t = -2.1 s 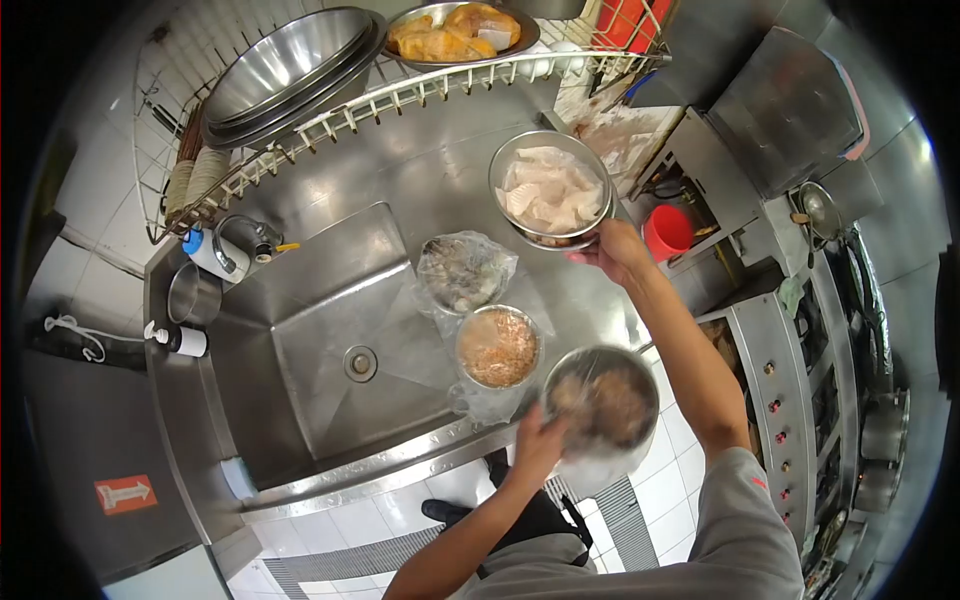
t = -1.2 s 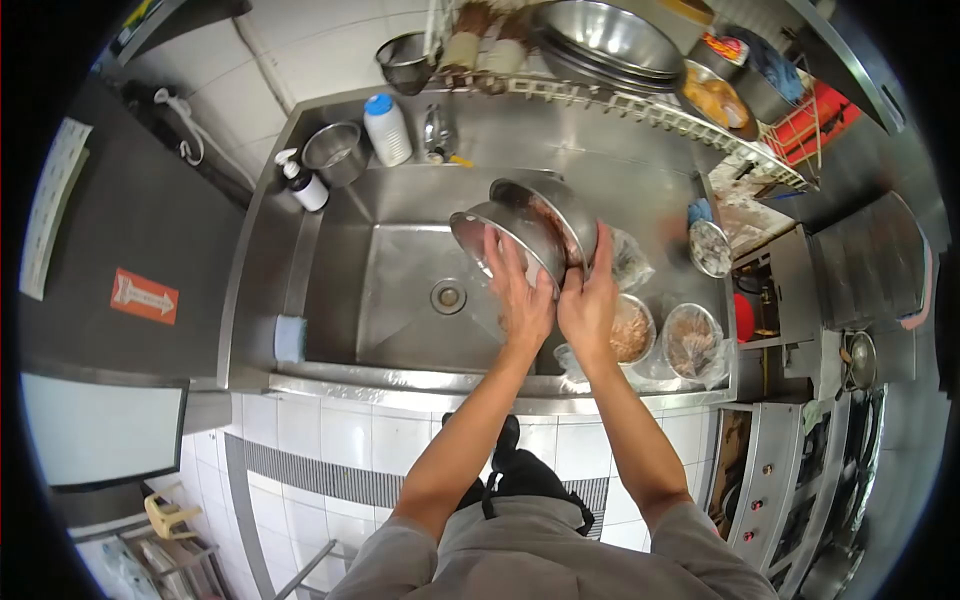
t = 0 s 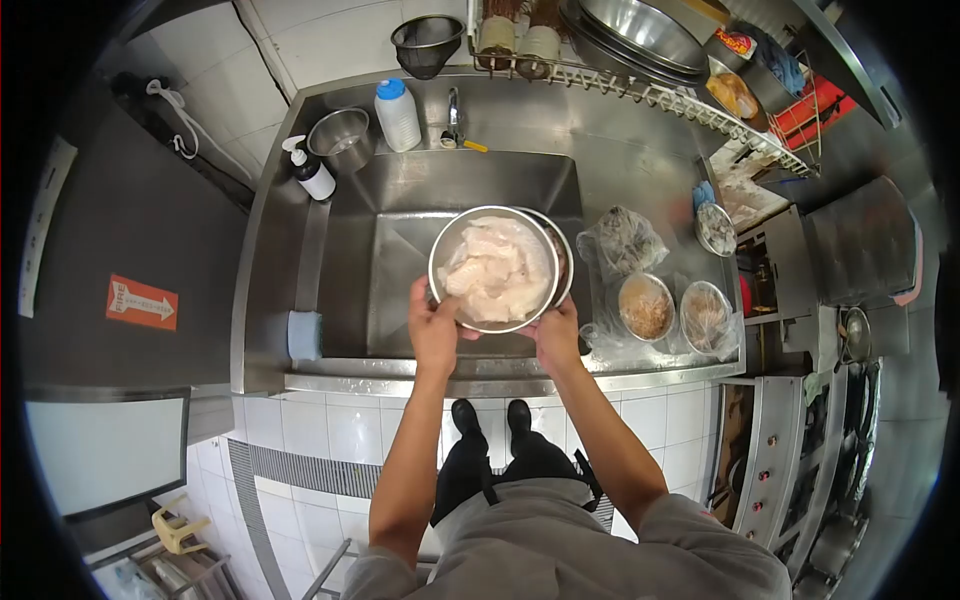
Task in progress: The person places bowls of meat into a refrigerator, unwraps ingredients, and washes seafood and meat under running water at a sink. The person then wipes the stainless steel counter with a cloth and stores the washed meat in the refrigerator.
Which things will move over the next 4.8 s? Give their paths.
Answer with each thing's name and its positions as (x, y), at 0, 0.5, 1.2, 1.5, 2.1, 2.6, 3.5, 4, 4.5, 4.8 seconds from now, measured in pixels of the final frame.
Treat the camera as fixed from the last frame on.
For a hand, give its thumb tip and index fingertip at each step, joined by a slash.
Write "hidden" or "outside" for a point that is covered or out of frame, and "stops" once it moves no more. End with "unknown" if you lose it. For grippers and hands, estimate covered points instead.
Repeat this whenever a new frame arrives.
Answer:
steel bowl of white fillets: (492, 268) (445, 328) (679, 247) (681, 228) (672, 221) stops
steel bowl of pink meat: (555, 258) (527, 283) (733, 363) (730, 376) (733, 348) (763, 361) (721, 328) (741, 318) stops
plastic-wrapped bowl of brown meat: (705, 316) (705, 316) (705, 316) (705, 316) (705, 316) (705, 316) (686, 336) stops
left hand: (461, 300)/(447, 275) (430, 364)/(400, 334) (658, 263)/(634, 226) (674, 234)/(657, 213) (732, 346)/(735, 300) (702, 287)/(713, 267) (677, 302)/(687, 291) (685, 288)/(687, 268) (626, 298)/(622, 276) (611, 301)/(607, 279)
right hand: (537, 299)/(535, 278) (549, 302)/(546, 297) (740, 384)/(732, 385) (739, 397)/(730, 397) (745, 368)/(741, 363) (768, 382)/(764, 379) (735, 343)/(741, 344) (731, 243)/(731, 240) (734, 243)/(731, 244) (747, 242)/(744, 241)

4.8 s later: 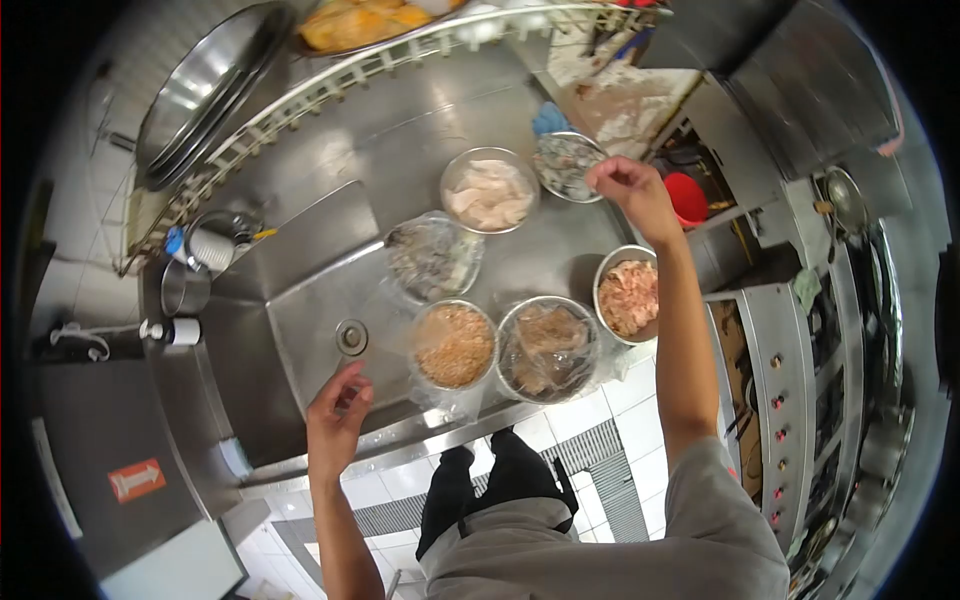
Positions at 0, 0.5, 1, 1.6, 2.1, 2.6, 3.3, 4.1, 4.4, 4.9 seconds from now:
steel bowl of white fillets: (489, 190) (489, 190) (489, 190) (489, 190) (489, 190) (489, 190) (489, 190) (489, 190) (477, 177) (273, 265)
steel bowl of grey shrimp: (570, 165) (570, 165) (568, 163) (571, 164) (571, 164) (578, 166) (597, 165) (423, 189) (281, 303) (249, 334)
steel bowl of small pale pieces: hidden hidden hidden hidden hidden hidden (574, 206) (575, 175) stops
left hand: (367, 394)/(358, 366) (269, 373)/(264, 355) (256, 231)/(269, 229) (297, 246)/(305, 240) (522, 151)/(522, 142) (542, 155)/(534, 150) (566, 156)/(558, 149) (377, 224)/(368, 219) (279, 337)/(270, 341) (261, 360)/(256, 364)
right hand: (590, 181)/(586, 180) (324, 362)/(305, 327) (585, 194)/(586, 191) (604, 187)/(607, 194) (601, 184)/(605, 190) (603, 190)/(614, 188) (622, 190)/(633, 183) (533, 213)/(529, 217) (509, 204)/(504, 210) (310, 261)/(316, 252)

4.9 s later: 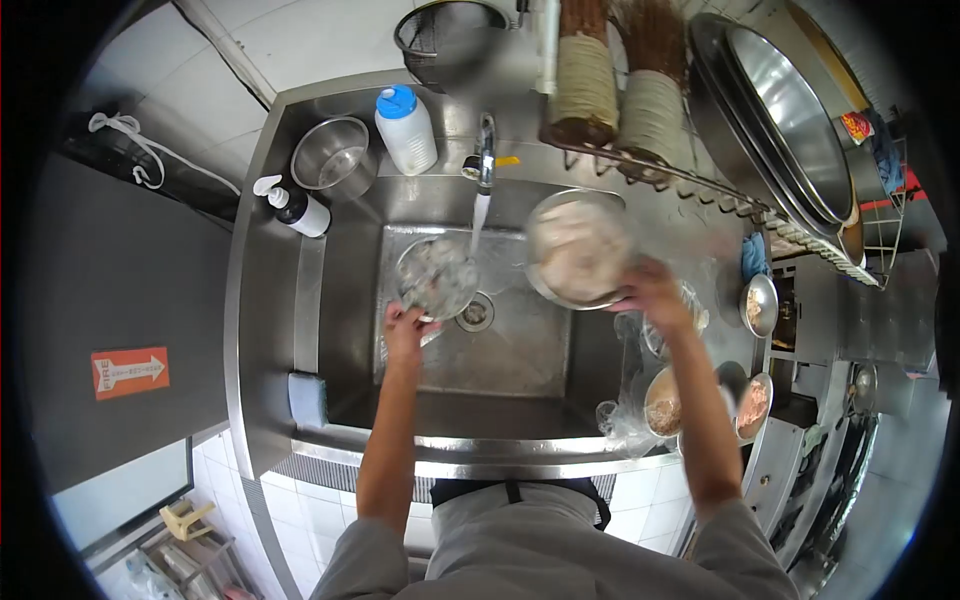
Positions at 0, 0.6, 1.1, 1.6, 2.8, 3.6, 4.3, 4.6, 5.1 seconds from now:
steel bowl of white fillets: (581, 249) (449, 256) (451, 259) (468, 263) hidden hidden hidden hidden (458, 293)
steel bowl of grey shrimp: (437, 277) (362, 353) (367, 347) (367, 349) (466, 264) (472, 267) (464, 262) (462, 269) (470, 263)
left hand: (419, 309)/(408, 310) (349, 387)/(341, 381) (353, 380)/(344, 376) (353, 381)/(344, 377) (458, 294)/(456, 277) (457, 292)/(461, 275) (449, 285)/(450, 271) (444, 291)/(446, 277) (458, 287)/(457, 272)
right hand: (628, 276)/(620, 265) (471, 280)/(471, 269) (475, 279)/(476, 266) (480, 286)/(484, 275) (461, 290)/(460, 235) (466, 290)/(463, 241) (462, 277)/(460, 235) (469, 277)/(464, 249) (489, 241)/(481, 226)

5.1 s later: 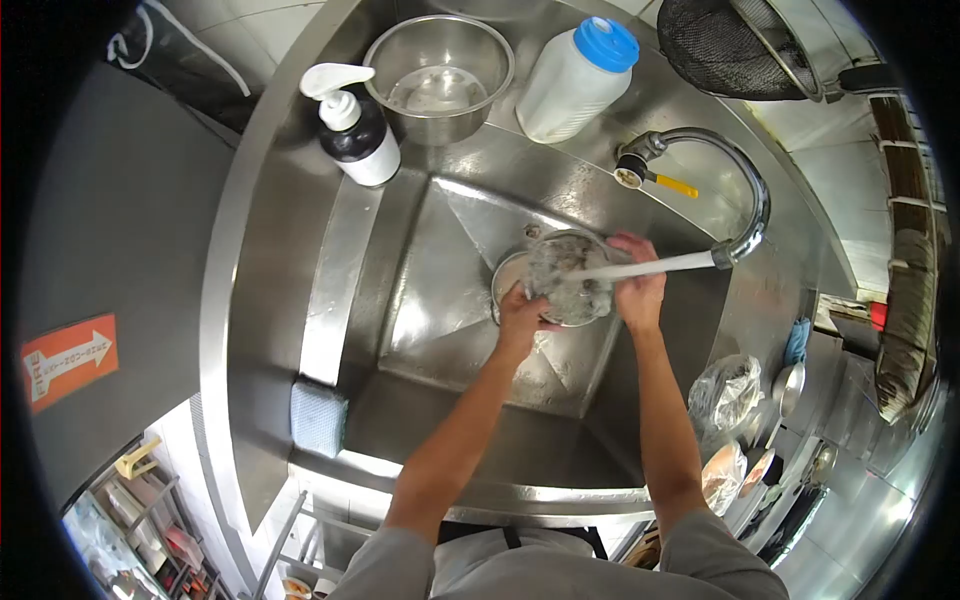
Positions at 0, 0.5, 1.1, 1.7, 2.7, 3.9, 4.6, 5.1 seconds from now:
steel bowl of grey shrimp: (569, 277) (525, 273) (571, 288) (582, 291) (535, 299) (605, 299) (600, 308) (597, 304)
left hand: (547, 302)/(547, 282) (502, 303)/(503, 279) (548, 314)/(548, 298) (559, 320)/(562, 302) (526, 329)/(519, 318) (576, 325)/(579, 307) (576, 334)/(578, 309) (576, 337)/(576, 313)
right hand: (610, 264)/(608, 244) (535, 241)/(534, 236) (558, 297)/(581, 255) (580, 308)/(580, 283) (536, 323)/(512, 293) (599, 334)/(596, 314) (601, 336)/(603, 314) (594, 343)/(612, 280)

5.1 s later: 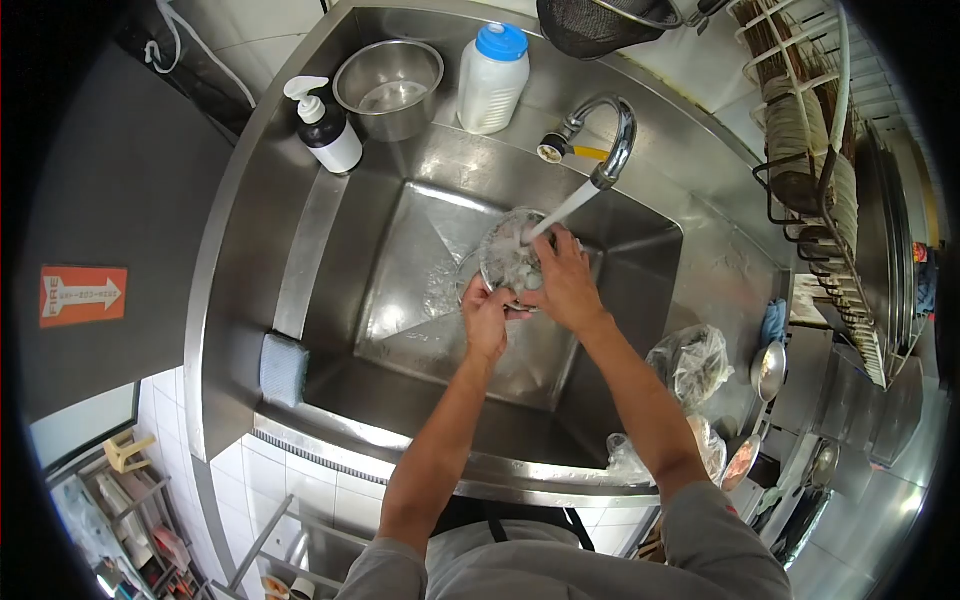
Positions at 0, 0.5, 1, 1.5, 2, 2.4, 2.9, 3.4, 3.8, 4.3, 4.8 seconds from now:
steel bowl of grey shrimp: (525, 259) (535, 253) (504, 246) (511, 271) (529, 275) (523, 283) (519, 271) (521, 257) (522, 258) (516, 264) (510, 259)
left hand: (510, 293)/(509, 271) (519, 285)/(520, 265) (489, 276)/(491, 258) (496, 297)/(498, 276) (508, 287)/(507, 280) (501, 289)/(498, 281) (505, 287)/(501, 275) (503, 279)/(502, 262) (502, 280)/(502, 266) (498, 283)/(498, 267) (491, 279)/(493, 260)
right hand: (526, 297)/(533, 234) (543, 280)/(559, 216) (523, 266)/(524, 200) (528, 288)/(539, 241) (543, 275)/(555, 248) (541, 281)/(541, 259) (541, 264)/(545, 238) (501, 256)/(523, 218) (502, 257)/(527, 222) (501, 242)/(519, 233) (507, 240)/(523, 220)

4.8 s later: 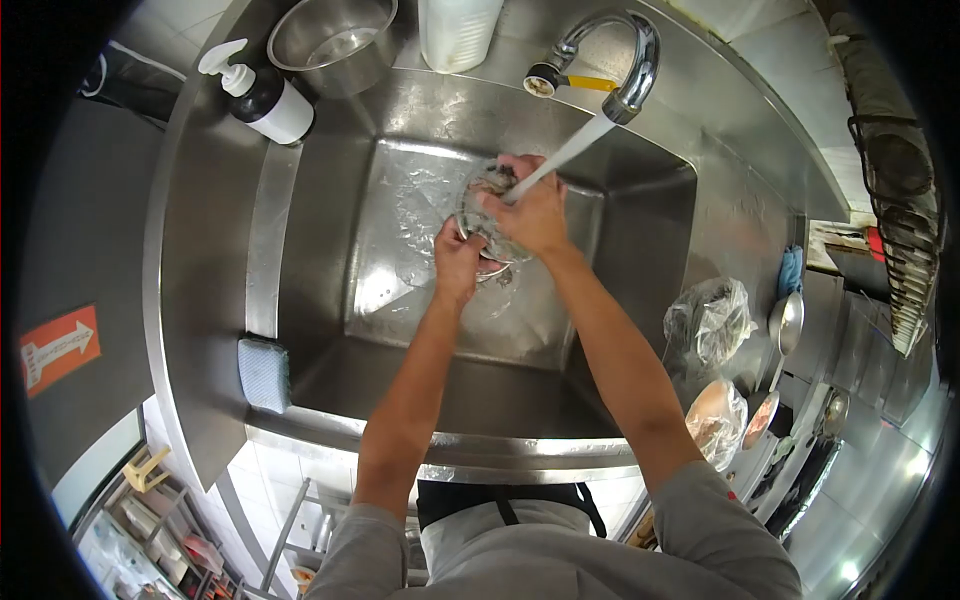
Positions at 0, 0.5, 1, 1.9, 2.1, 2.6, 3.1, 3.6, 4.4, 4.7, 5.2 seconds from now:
steel bowl of grey shrimp: (502, 213) (491, 215) (490, 215) (547, 234) (566, 228) (670, 303) (731, 367) (730, 367) (520, 214) (503, 227) (557, 264)
left hand: (482, 238)/(482, 216) (463, 236)/(463, 216) (463, 242)/(461, 221) (506, 237)/(500, 214) (526, 228)/(519, 208) (666, 331)/(653, 339) (726, 410)/(724, 430) (726, 417)/(732, 436) (480, 239)/(468, 218) (473, 249)/(466, 227) (516, 274)/(510, 257)
right hand: (496, 192)/(513, 167) (495, 288)/(504, 271) (538, 254)/(534, 239) (515, 235)/(531, 196) (534, 234)/(549, 198) (669, 299)/(663, 266) (724, 365)/(716, 321) (716, 361)/(710, 320) (502, 261)/(519, 176) (495, 256)/(487, 201) (535, 286)/(534, 241)

